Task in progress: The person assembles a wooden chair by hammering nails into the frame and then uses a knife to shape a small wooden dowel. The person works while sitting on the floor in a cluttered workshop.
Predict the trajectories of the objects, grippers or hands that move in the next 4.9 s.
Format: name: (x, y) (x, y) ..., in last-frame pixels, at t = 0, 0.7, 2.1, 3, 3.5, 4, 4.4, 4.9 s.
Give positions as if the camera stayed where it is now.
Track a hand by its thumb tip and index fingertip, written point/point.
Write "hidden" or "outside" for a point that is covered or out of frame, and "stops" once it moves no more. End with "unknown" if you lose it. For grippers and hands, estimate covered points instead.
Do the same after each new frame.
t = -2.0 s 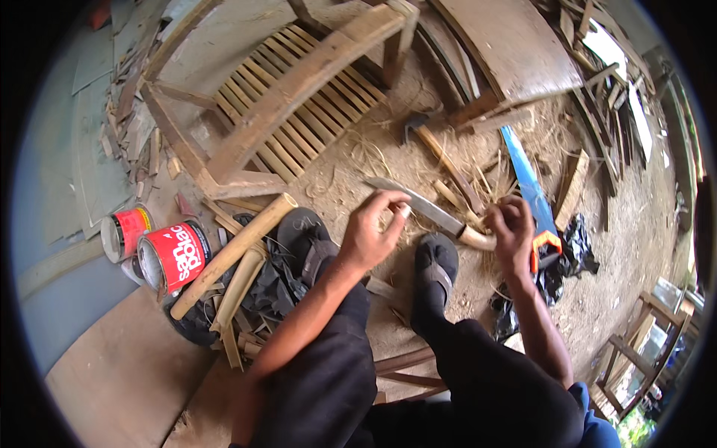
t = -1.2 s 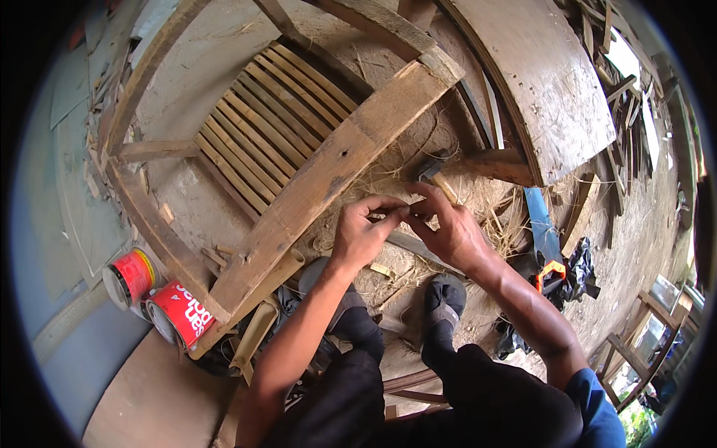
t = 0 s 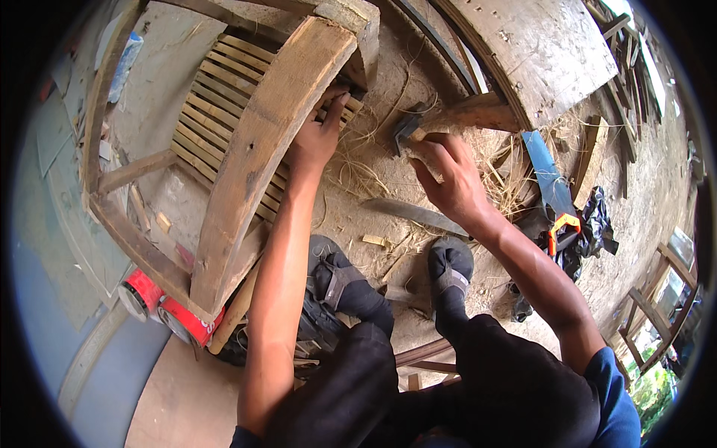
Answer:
right hand: (417, 161)/(415, 142) (358, 102)/(361, 107) (362, 99)/(362, 103) (359, 104)/(360, 107) (360, 103)/(359, 105) (359, 102)/(360, 106) (359, 101)/(359, 106) (378, 107)/(379, 100)

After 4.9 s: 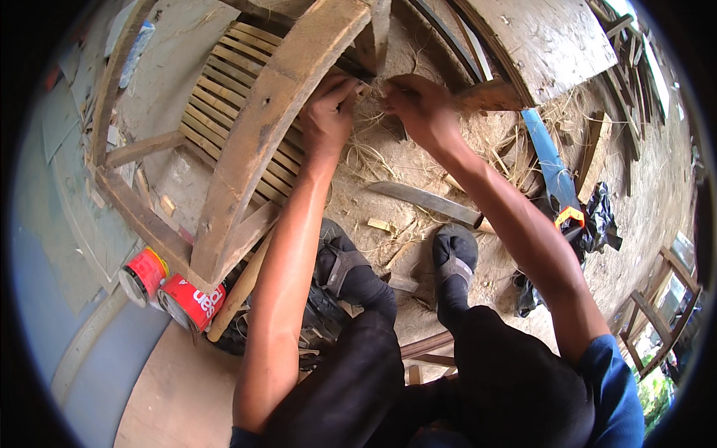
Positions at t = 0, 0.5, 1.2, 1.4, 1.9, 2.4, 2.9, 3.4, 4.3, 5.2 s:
claw hammer with wooden handle: hidden (436, 132) (449, 127) (444, 128) (406, 109) (408, 108) (404, 111) (413, 109) (411, 111) (407, 104)
left hand: (354, 89)/(355, 79) (354, 92)/(356, 81) (353, 91)/(355, 80) (353, 93)/(355, 82) (355, 92)/(356, 85) (353, 91)/(355, 85) (357, 93)/(358, 86) (354, 93)/(357, 87) (366, 98)/(359, 84) (368, 97)/(341, 74)
right hand: (386, 93)/(387, 86) (456, 172)/(469, 148) (465, 185)/(479, 171) (456, 181)/(468, 179) (430, 157)/(447, 156) (431, 156)/(449, 155) (428, 160)/(443, 156) (432, 161)/(444, 155) (430, 162)/(446, 160) (429, 157)/(444, 152)

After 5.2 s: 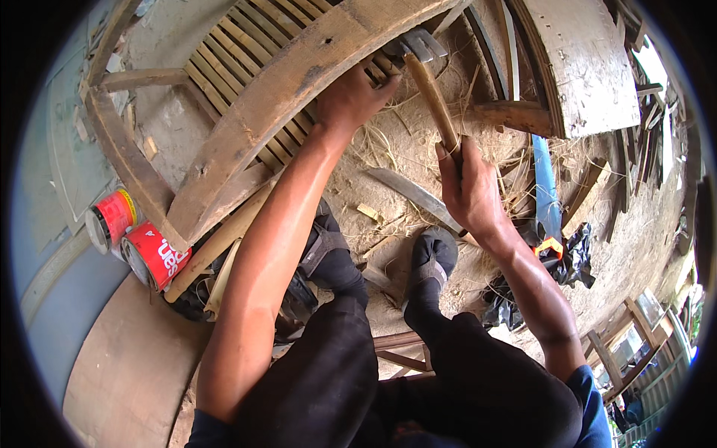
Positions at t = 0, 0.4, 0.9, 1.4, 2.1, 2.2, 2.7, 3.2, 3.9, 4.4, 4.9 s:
wooden chair with bamboo slat seat: (253, 78) (253, 78) (253, 78) (253, 78) (253, 78) (253, 78) (253, 78) (253, 78) (253, 78) (223, 47) (210, 37)
claw hammer with wooden handle: (432, 99) (425, 100) (432, 92) (430, 89) (425, 95) (429, 90) (434, 94) (428, 94) (481, 190) (470, 175) (469, 176)
left hand: (392, 82)/(372, 52) (393, 78)/(373, 51) (392, 80)/(371, 50) (396, 84)/(371, 44) (395, 82)/(373, 43) (394, 84)/(371, 45) (391, 80)/(369, 42) (390, 85)/(370, 44) (439, 160)/(465, 129) (204, 108)/(206, 98) (293, 35)/(252, 6)
right hand: (441, 156)/(455, 155) (442, 156)/(457, 156) (443, 152)/(458, 153) (449, 148)/(463, 150) (442, 150)/(458, 150) (445, 148)/(460, 148) (446, 146)/(460, 147) (448, 147)/(462, 152) (482, 208)/(493, 198) stops

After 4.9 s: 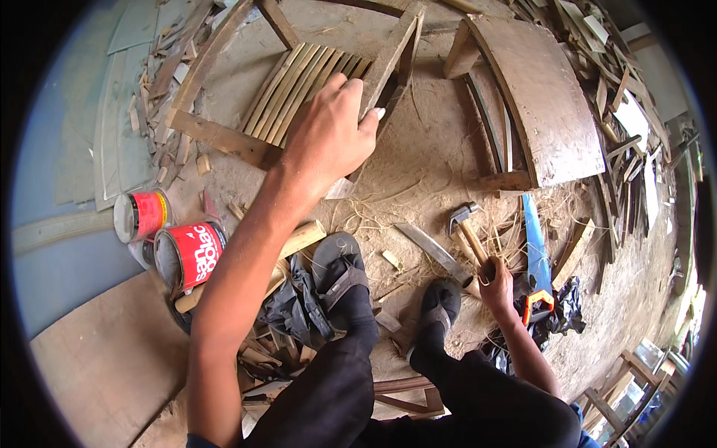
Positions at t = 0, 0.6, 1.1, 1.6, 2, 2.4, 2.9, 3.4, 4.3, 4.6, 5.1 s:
wooden chair with bamboo slat seat: (303, 90) (329, 129) stops
claw hammer with wooden handle: (472, 240) (471, 239) (455, 206) (454, 196) stops
left hand: (379, 111)/(353, 80) (364, 164)/(342, 124) (328, 246)/(310, 229) (376, 228)/(372, 182) (371, 223)/(372, 189) (379, 222)/(373, 186) (377, 220)/(371, 193) (371, 226)/(368, 200) (378, 217)/(376, 189) stops
right hand: (482, 269)/(489, 259) (481, 269)/(491, 259) (466, 245)/(476, 228) (417, 226)/(420, 199) (390, 198)/(394, 199) (393, 199)/(398, 198) (394, 198)/(397, 195) (394, 196)/(396, 196) (391, 194)/(394, 193) stops

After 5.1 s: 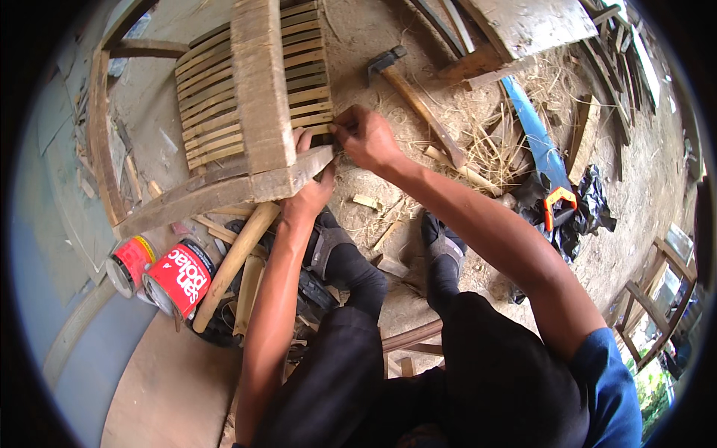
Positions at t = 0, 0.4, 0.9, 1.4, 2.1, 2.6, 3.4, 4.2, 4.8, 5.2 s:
small metal nail: hidden hidden hidden hidden hidden hidden (402, 168) (337, 131) (330, 129) (321, 130)
left hand: (333, 158)/(312, 131) (334, 170)/(307, 135) (418, 228)/(415, 203) (424, 243)/(424, 220) (432, 246)/(433, 226) (432, 246)/(433, 224) (357, 208)/(361, 201) (318, 150)/(320, 133) (319, 157)/(322, 138) (312, 144)/(310, 130)
right hand: (332, 129)/(339, 124) (365, 168)/(368, 139) (533, 207)/(536, 204) (530, 209)/(533, 203) (530, 204)/(532, 200) (528, 208)/(532, 202) (406, 175)/(403, 163) (346, 136)/(345, 125) (342, 138)/(332, 128) (343, 143)/(326, 131)

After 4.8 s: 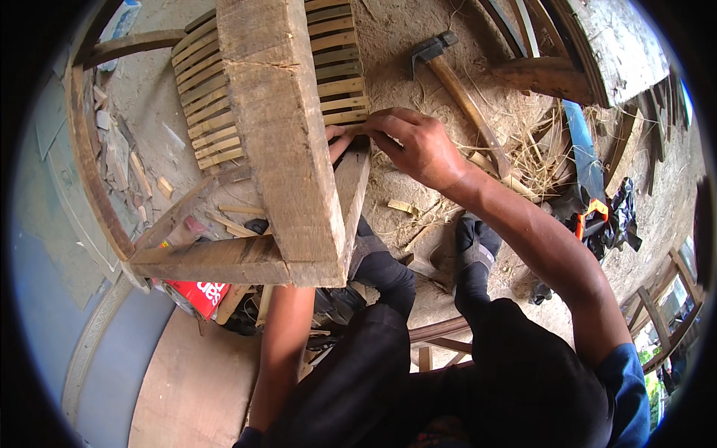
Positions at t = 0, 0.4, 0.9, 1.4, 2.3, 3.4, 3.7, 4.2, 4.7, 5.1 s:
left hand: (349, 155)/(353, 135) (342, 143)/(339, 127) (349, 138)/(349, 126) (351, 137)/(348, 121) (350, 134)/(355, 121) (351, 133)/(356, 120) (353, 131)/(358, 115) (349, 140)/(354, 124) stops

